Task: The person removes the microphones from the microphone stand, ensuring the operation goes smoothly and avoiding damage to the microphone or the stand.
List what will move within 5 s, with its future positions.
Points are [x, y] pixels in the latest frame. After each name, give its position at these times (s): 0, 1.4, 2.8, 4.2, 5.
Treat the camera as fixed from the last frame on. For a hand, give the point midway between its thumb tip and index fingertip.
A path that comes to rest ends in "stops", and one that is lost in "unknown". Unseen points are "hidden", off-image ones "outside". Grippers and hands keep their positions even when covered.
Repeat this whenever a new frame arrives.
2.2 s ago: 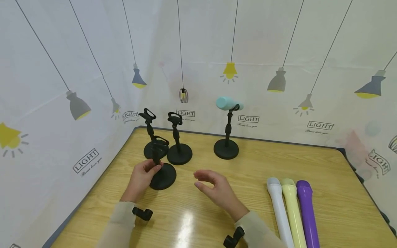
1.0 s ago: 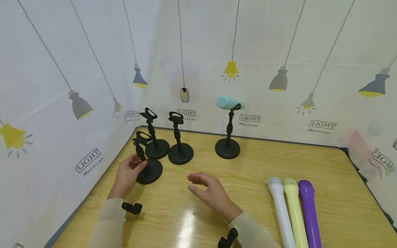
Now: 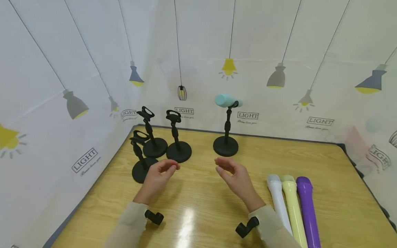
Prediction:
black microphone stand: [227, 132] [227, 132] [226, 148] [225, 178] [225, 179]
teal microphone: [228, 101] [228, 101] [228, 117] [225, 146] [225, 147]
left hand: [179, 163] [225, 134] [229, 149] [229, 177] [230, 180]
right hand: [216, 161] [254, 145] [253, 146] [218, 143] [213, 142]

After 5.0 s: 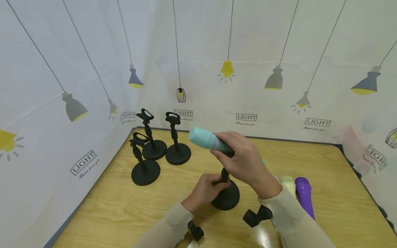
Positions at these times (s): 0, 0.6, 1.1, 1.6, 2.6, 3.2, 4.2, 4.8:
teal microphone: [225, 147] [212, 142] [200, 138] [183, 137] [208, 133] [240, 140] [292, 170] [316, 195]
right hand: [213, 143] [201, 139] [187, 135] [174, 134] [197, 132] [229, 136] [278, 158] [307, 175]

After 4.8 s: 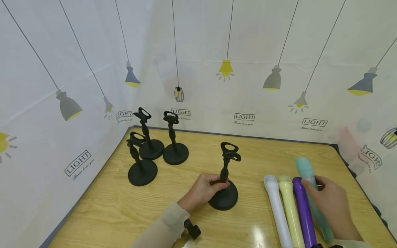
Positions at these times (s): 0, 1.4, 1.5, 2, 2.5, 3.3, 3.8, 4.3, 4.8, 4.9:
teal microphone: [314, 194] [318, 214] stops
right hand: [305, 174] [315, 198] [315, 198] [310, 186] [259, 170] [219, 167] [220, 167] [219, 166] [229, 170] [227, 170]

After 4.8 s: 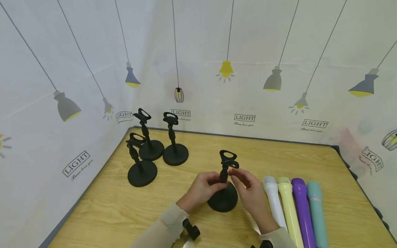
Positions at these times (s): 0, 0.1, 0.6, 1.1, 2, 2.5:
black microphone stand: [223, 182] [223, 182] [223, 182] [218, 180] [190, 169] [175, 166]
left hand: [227, 179] [227, 179] [226, 178] [222, 178] [194, 166] [180, 161]
right hand: [229, 171] [227, 171] [220, 170] [225, 173] [222, 173] [221, 175]

